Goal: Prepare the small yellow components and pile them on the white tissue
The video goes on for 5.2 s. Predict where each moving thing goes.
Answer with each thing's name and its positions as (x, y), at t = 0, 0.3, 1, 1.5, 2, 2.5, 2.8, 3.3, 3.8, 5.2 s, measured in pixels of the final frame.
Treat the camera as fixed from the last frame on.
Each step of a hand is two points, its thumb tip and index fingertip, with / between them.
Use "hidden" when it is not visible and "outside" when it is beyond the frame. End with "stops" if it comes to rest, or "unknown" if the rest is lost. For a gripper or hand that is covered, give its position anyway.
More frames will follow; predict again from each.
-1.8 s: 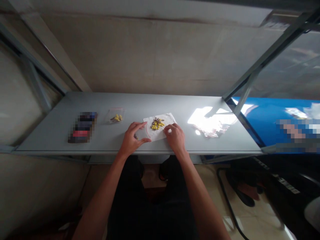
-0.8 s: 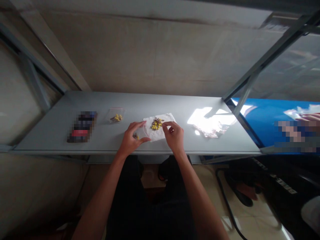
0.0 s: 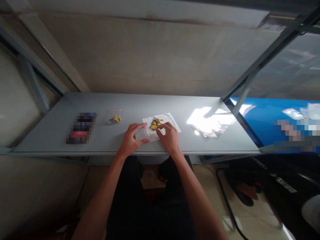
small clear zip bag: (140, 135) (140, 135) (140, 134) (140, 135) (140, 135) (140, 134) (140, 134) (140, 134) (141, 135) (153, 138)
left hand: (152, 141)/(147, 124) (152, 141)/(148, 124) (151, 140)/(147, 124) (151, 140)/(147, 124) (151, 141)/(148, 124) (151, 140)/(147, 124) (151, 141)/(147, 124) (151, 141)/(148, 124) (151, 140)/(147, 124) (153, 131)/(151, 133)
right hand: (157, 129)/(155, 129) (147, 131)/(146, 130) (159, 128)/(155, 128) (158, 128)/(156, 128) (152, 127)/(150, 127) (157, 130)/(154, 128) (156, 129)/(153, 129) (148, 129)/(147, 130) (147, 130)/(145, 130) (154, 132)/(152, 133)

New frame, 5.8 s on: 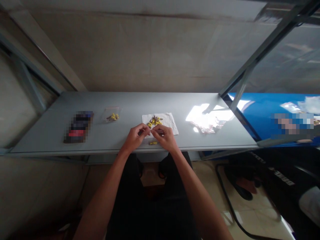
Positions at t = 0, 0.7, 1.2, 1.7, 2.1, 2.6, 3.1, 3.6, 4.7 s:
small clear zip bag: (151, 137) (150, 139) (151, 137) (151, 138) (149, 139) (150, 142) (148, 141) (114, 116) (112, 123)
left hand: (150, 129)/(149, 133) (149, 129)/(146, 134) (150, 130)/(148, 132) (151, 131)/(150, 134) (149, 131)/(148, 135) (151, 132)/(150, 133) (149, 130)/(149, 132) (109, 103)/(113, 111) (139, 136)/(138, 130)
right hand: (151, 131)/(151, 133) (152, 130)/(152, 133) (154, 128)/(155, 134) (153, 129)/(153, 135) (151, 130)/(151, 134) (150, 131)/(152, 134) (153, 129)/(154, 138) (164, 123)/(159, 132) (191, 119)/(185, 115)

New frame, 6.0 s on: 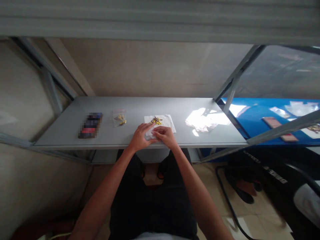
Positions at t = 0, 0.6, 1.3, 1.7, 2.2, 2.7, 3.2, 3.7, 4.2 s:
small clear zip bag: (150, 134) (150, 134) (150, 133) (150, 132) (149, 131) (145, 130) (145, 130) (144, 130) (143, 128)
left hand: (158, 141)/(156, 124) (158, 141)/(155, 126) (156, 139)/(154, 126) (156, 137)/(154, 126) (155, 136)/(152, 125) (152, 133)/(149, 124) (153, 133)/(149, 124) (153, 133)/(148, 125) (150, 131)/(145, 120)
right hand: (152, 133)/(153, 132) (152, 132)/(157, 131) (154, 134)/(150, 135) (152, 137)/(153, 136) (154, 133)/(154, 134) (158, 121)/(156, 119) (157, 120)/(156, 121) (149, 125)/(150, 127) (153, 121)/(153, 123)

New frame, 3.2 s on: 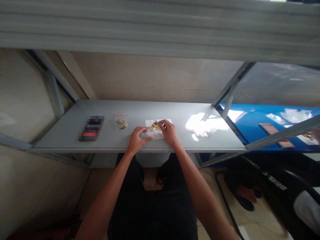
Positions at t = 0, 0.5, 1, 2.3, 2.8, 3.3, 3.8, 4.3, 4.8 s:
right hand: (158, 124)/(157, 125) (151, 129)/(151, 131) (154, 125)/(153, 127) (161, 129)/(162, 128) (162, 127)/(160, 127) (161, 126)/(158, 126) (164, 129)/(162, 129) (154, 129)/(154, 130) (163, 128)/(163, 127)

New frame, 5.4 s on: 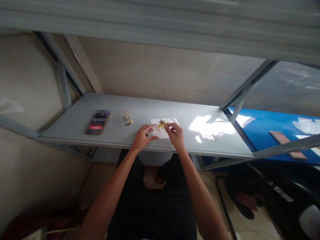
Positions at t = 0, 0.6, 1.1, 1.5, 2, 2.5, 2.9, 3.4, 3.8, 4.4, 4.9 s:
small clear zip bag: (151, 131) (150, 131) (150, 132) (151, 132) (150, 132) (151, 131) (151, 131) (149, 132) (151, 131) (153, 140) (154, 140)
left hand: (159, 136)/(156, 124) (159, 135)/(155, 124) (159, 135)/(155, 124) (159, 135)/(156, 124) (159, 136)/(156, 124) (158, 134)/(155, 124) (158, 134)/(154, 124) (158, 135)/(155, 124) (156, 132)/(154, 125) (154, 129)/(151, 132) (153, 130)/(152, 132)
right hand: (165, 126)/(163, 127) (167, 125)/(165, 126) (165, 127)/(163, 127) (165, 128)/(162, 128) (159, 128)/(157, 127) (161, 128)/(159, 128) (159, 128)/(157, 128) (157, 127)/(155, 128) (155, 128)/(154, 131) (156, 132)/(155, 131) (155, 131)/(155, 133)

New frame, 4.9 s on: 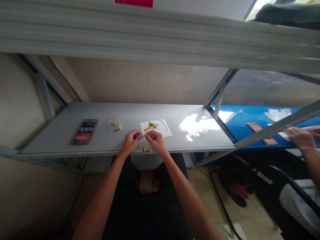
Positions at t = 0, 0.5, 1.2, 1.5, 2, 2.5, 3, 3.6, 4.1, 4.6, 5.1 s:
small clear zip bag: (144, 143) (144, 144) (143, 142) (144, 141) (142, 143) (143, 146) (143, 145) (130, 128) (118, 126) (113, 119) (116, 122)
left hand: (143, 134)/(142, 136) (144, 134)/(143, 137) (142, 134)/(141, 136) (143, 134)/(142, 137) (143, 136)/(142, 138) (144, 137)/(143, 141) (144, 135)/(145, 140) (130, 120)/(129, 122) (119, 120)/(115, 113) (120, 125)/(119, 116) (124, 126)/(118, 113)
right hand: (145, 135)/(145, 137) (145, 135)/(145, 137) (147, 133)/(147, 136) (149, 133)/(148, 136) (146, 135)/(146, 139) (146, 135)/(147, 140) (147, 134)/(149, 139) (148, 132)/(146, 135) (149, 132)/(146, 134) (177, 129)/(175, 129) (183, 125)/(181, 126)

